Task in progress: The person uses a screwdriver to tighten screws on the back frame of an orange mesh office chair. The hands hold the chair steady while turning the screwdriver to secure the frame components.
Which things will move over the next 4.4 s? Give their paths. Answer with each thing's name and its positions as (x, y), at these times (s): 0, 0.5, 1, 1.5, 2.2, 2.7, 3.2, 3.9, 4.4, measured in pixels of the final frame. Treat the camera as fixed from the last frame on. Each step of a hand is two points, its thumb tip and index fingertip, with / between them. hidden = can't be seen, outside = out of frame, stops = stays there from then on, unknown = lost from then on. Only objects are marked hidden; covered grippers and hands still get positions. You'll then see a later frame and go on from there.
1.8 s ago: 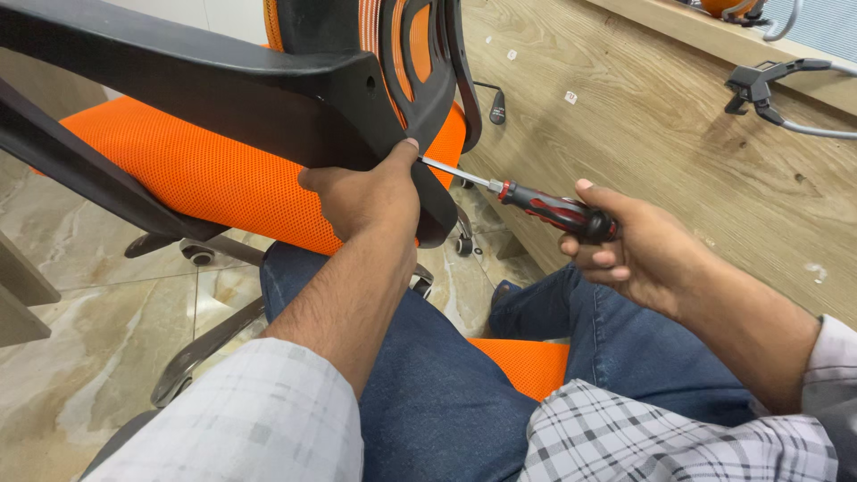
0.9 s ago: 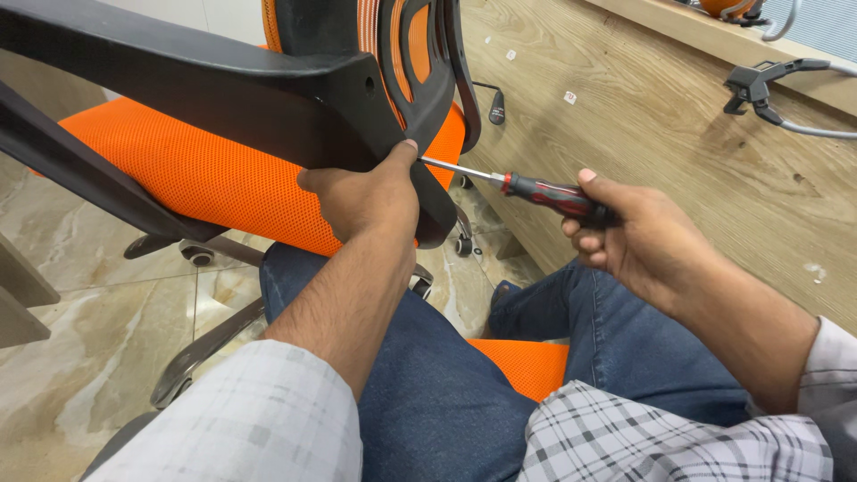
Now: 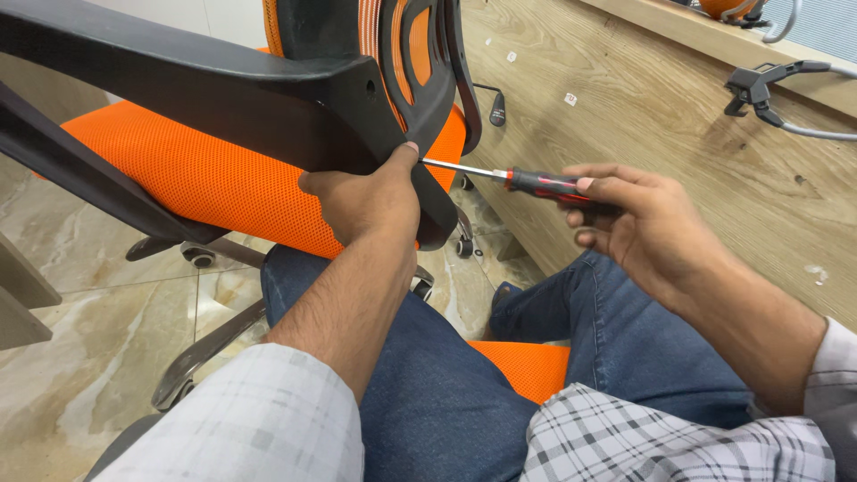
right hand: (597, 186)/(574, 183) (596, 184)/(579, 168) (598, 196)/(580, 183) (588, 199)/(568, 195) (581, 179)/(553, 204) (584, 177)/(555, 193) (587, 169)/(556, 195) (601, 179)/(575, 163) (600, 188)/(576, 164)

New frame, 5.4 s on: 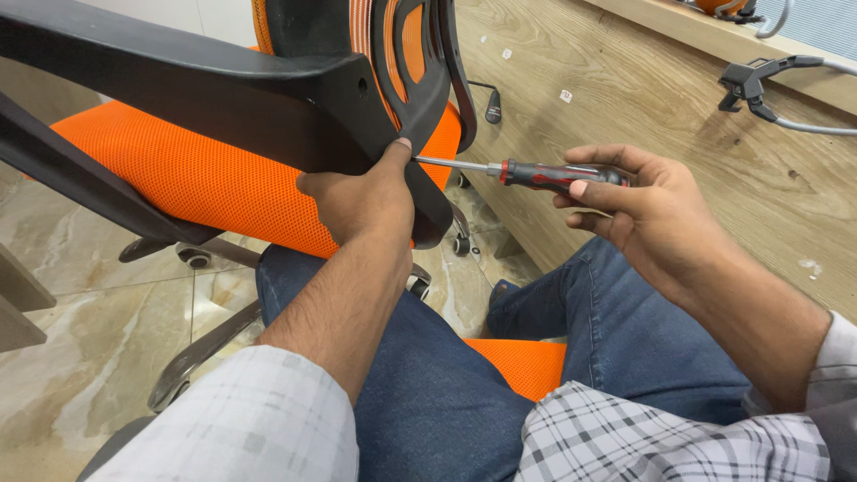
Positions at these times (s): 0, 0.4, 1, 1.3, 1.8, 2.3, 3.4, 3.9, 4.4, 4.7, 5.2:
red and black screwdriver: (522, 174) (518, 194) (521, 184) (520, 178) (519, 182) (520, 179) (516, 190) (516, 189) (521, 186) (512, 199) (521, 193)
left hand: (405, 151)/(310, 175) (409, 159)/(317, 180) (477, 179)/(461, 108) (407, 150)/(397, 148) (399, 149)/(394, 164) (388, 148)/(391, 161) (379, 148)/(383, 158) (383, 153)/(384, 167) (383, 150)/(388, 165) stops
right hand: (589, 190)/(578, 167) (579, 179)/(554, 220) (573, 191)/(559, 174) (572, 194)/(562, 165) (596, 156)/(565, 173) (581, 171)/(565, 157) (575, 172)/(544, 196) (581, 185)/(554, 187) (576, 202)/(563, 164) (571, 190)/(535, 200) (584, 186)/(550, 194)

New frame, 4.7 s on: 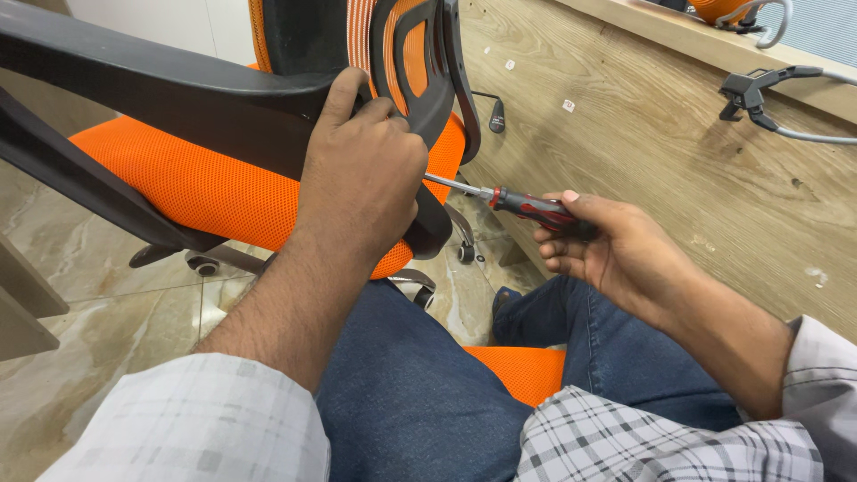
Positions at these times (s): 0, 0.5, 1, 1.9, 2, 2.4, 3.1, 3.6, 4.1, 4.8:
red and black screwdriver: (512, 202) (520, 196) (526, 197) (529, 195) (527, 194) (526, 190) (519, 193) (511, 189) (505, 186) (535, 184)
orange mesh office chair: (332, 151) (333, 151) (333, 152) (319, 149) (319, 149) (319, 149) (333, 145) (343, 137) (299, 146) (245, 153)
small black screw: hidden hidden hidden (506, 224) (507, 225) (501, 206) (498, 206) (489, 210) (470, 210) (499, 208)
left hand: (380, 156)/(386, 169) (384, 151)/(388, 166) (381, 151)/(385, 167) (497, 232)/(503, 175) (498, 228)/(497, 155) (501, 216)/(507, 128) (466, 191)/(424, 145) (422, 207)/(386, 178) (273, 212)/(174, 182) (349, 164)/(346, 177)
right hand: (569, 192)/(535, 203) (582, 188)/(549, 196) (591, 189)/(558, 198) (543, 187)/(527, 204) (534, 188)/(524, 208) (522, 204)/(507, 204) (517, 204)/(512, 206) (506, 203)/(505, 206) (492, 211)/(486, 210) (516, 208)/(524, 201)

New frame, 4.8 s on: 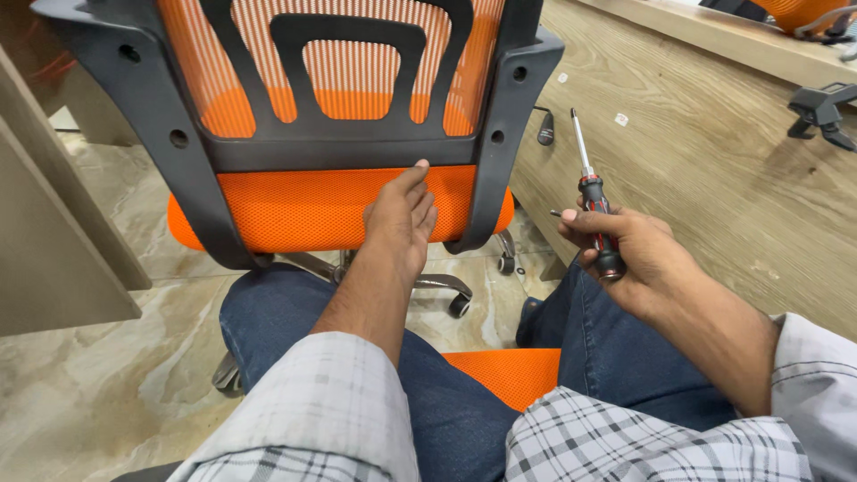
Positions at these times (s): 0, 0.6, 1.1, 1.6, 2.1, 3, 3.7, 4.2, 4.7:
red and black screwdriver: (593, 194) (604, 186) (615, 183) (636, 179) (639, 173) (609, 142) (596, 135) stops
orange mesh office chair: (341, 150) (308, 148) (326, 142) (370, 161) (372, 165) stops
small black screw: (556, 214) (570, 207) (580, 208) (596, 206) (596, 203) (572, 179) (554, 174) stops
left hand: (424, 165)/(419, 178) (458, 133)/(447, 144) (488, 134)/(455, 147) (544, 155)/(511, 175) (549, 165)/(522, 185) (546, 168)/(536, 178) (548, 178)/(543, 186) (547, 176)/(542, 185) (546, 182)/(537, 189)
right hand: (572, 215)/(581, 211) (590, 207)/(592, 199) (595, 209)/(604, 198) (608, 207)/(632, 182) (607, 200)/(624, 182) (568, 189)/(599, 147) (558, 178)/(592, 142) stops

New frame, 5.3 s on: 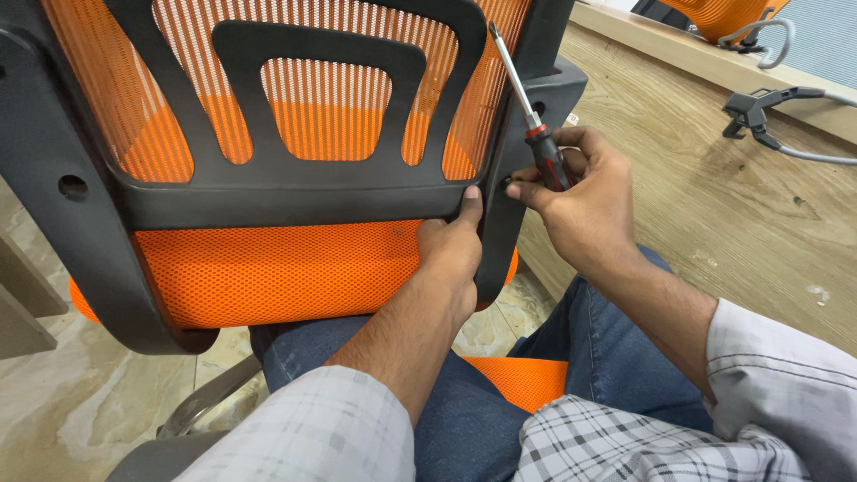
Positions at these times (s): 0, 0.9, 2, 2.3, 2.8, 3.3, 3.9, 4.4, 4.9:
red and black screwdriver: (540, 138) (534, 148) (531, 166) (540, 177) (597, 205) (604, 230) stops
small black screw: (509, 179) hidden hidden (517, 173) (517, 173) (517, 173) (517, 173) (523, 168) (526, 169)
left hand: (472, 191)/(488, 213) (484, 189)/(492, 205) (492, 198)/(497, 210) (502, 200)/(502, 210) (518, 182)/(482, 204) (520, 167)/(491, 196) stops
right hand: (513, 187)/(541, 143) (507, 190)/(532, 166) (512, 186)/(520, 198) (529, 193)/(533, 214) (631, 227)/(589, 218) (625, 256)/(605, 230) (622, 257)/(609, 230) (627, 260)/(613, 233) (630, 258)/(614, 233)

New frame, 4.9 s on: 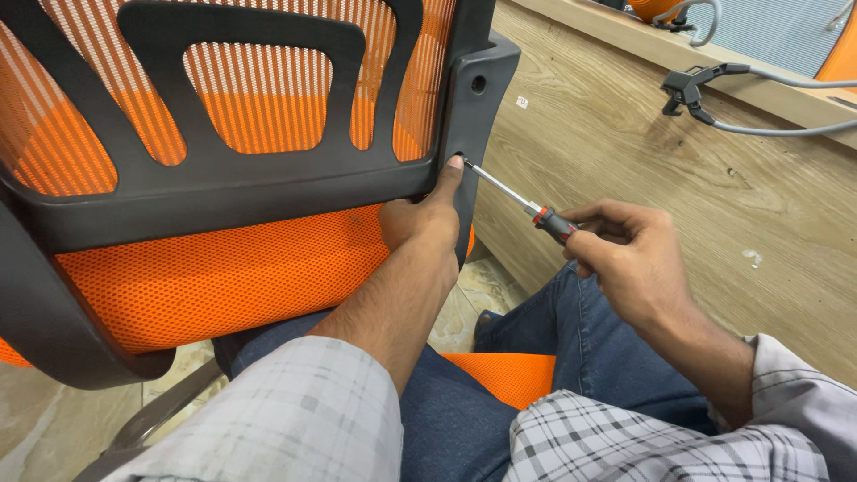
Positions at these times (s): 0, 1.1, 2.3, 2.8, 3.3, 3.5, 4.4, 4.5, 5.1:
right hand: (574, 243)/(558, 220) (583, 254)/(576, 215) (585, 231)/(565, 213) (591, 229)/(564, 224) (573, 251)/(565, 217) (573, 254)/(562, 217) (575, 253)/(566, 218) (575, 251)/(564, 217) (580, 239)/(566, 216)

